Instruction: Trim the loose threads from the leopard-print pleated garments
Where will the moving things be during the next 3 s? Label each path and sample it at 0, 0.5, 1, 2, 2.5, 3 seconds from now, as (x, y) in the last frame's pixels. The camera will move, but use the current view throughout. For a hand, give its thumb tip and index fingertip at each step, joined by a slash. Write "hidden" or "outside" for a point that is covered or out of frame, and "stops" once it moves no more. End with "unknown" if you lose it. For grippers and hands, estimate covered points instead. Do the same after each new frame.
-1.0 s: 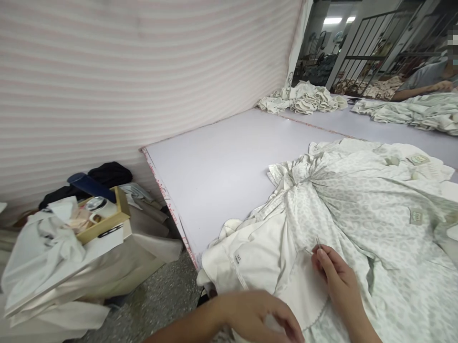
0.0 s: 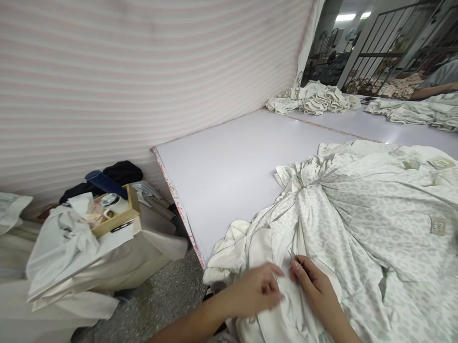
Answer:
black thread snips: (294, 257) (293, 260) (292, 258) (321, 252) (327, 274) outside
leopard-print garment with cream collar: (290, 262) (287, 265) (289, 266) (298, 269) (322, 264) (444, 249)
left hand: (282, 299)/(284, 282) (274, 238)/(272, 236) (283, 242)/(273, 254) (286, 245)/(284, 254) outside/(339, 342) (295, 263)/(307, 255)
right hand: (291, 262)/(289, 269) (291, 263)/(289, 270) (288, 260)/(287, 259) (317, 252)/(313, 262) (315, 275)/(317, 271) outside

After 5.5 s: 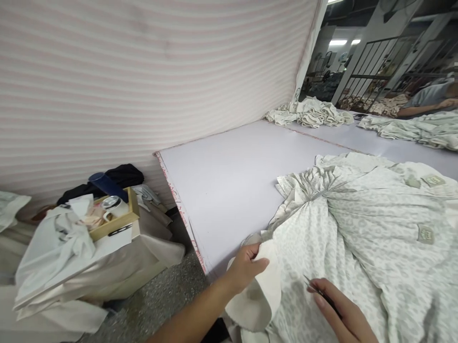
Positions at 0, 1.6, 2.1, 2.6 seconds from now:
black thread snips: hidden (353, 292) (326, 271) (285, 264)
leopard-print garment with cream collar: (304, 267) (297, 274) (297, 273) (302, 266)
left hand: (272, 261)/(272, 261) outside (254, 281)/(256, 284) (305, 329)/(304, 332)

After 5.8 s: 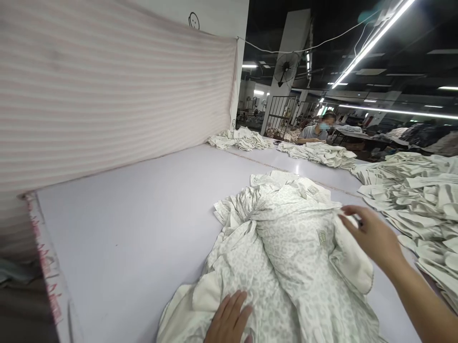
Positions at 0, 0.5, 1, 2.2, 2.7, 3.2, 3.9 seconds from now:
black thread snips: (356, 220) hidden hidden (285, 288) (273, 294) (239, 326) outside
leopard-print garment with cream collar: (322, 262) (307, 261) stops
leopard-print garment with cream collar: (247, 276) (247, 276) (240, 306) (235, 304) (235, 311) (246, 300) (238, 311)
left hand: (245, 329)/(252, 309) (198, 307)/(196, 286) (199, 327)/(216, 298) outside outside outside outside

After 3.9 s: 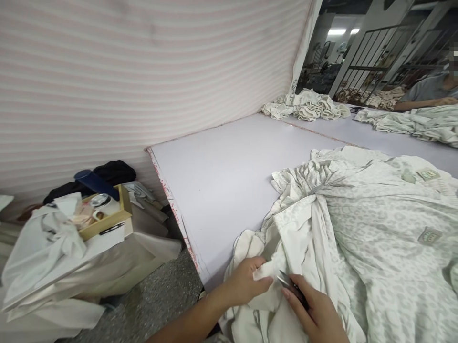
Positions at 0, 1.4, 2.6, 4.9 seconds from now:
black thread snips: (292, 286) (355, 291) (305, 278) (383, 287)
leopard-print garment with cream collar: (301, 262) (314, 269) (297, 274) (328, 285)
left hand: (275, 277)/(277, 276) (315, 276)/(323, 296) (257, 267)/(256, 255) (318, 325)/(319, 323)
right hand: (284, 288)/(283, 286) (332, 291)/(342, 302) (297, 277)/(292, 282) (368, 284)/(353, 282)

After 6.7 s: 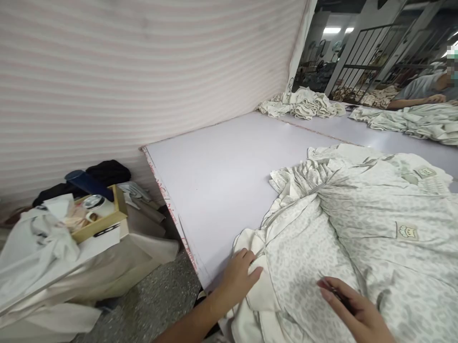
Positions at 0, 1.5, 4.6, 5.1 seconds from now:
black thread snips: (334, 291) (374, 289) hidden hidden
leopard-print garment with cream collar: (301, 267) (309, 286) (412, 263) (410, 268)
left hand: (257, 268)/(252, 270) outside (293, 283)/(307, 276) (289, 283)/(302, 280)
right hand: (324, 290)/(319, 283) (374, 287)/(364, 290) (424, 212)/(424, 215) unknown

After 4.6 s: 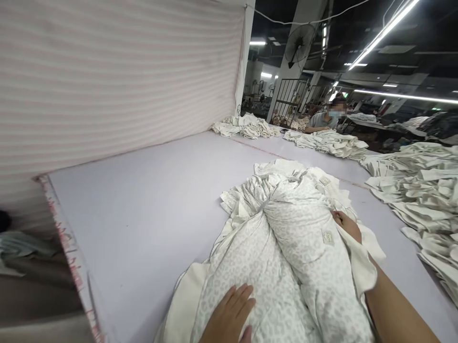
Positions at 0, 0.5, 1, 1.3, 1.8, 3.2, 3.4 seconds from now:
black thread snips: hidden hidden (263, 325) (229, 309) (234, 302) (292, 289) (284, 290)
leopard-print garment with cream collar: (250, 272) (250, 272) (230, 306) (228, 310) (224, 311) (226, 328) (241, 318)
left hand: (244, 318)/(256, 303) (235, 324)/(248, 313) (198, 280)/(190, 289) (198, 314)/(199, 311) (202, 317)/(200, 317) outside (204, 333)/(223, 309)

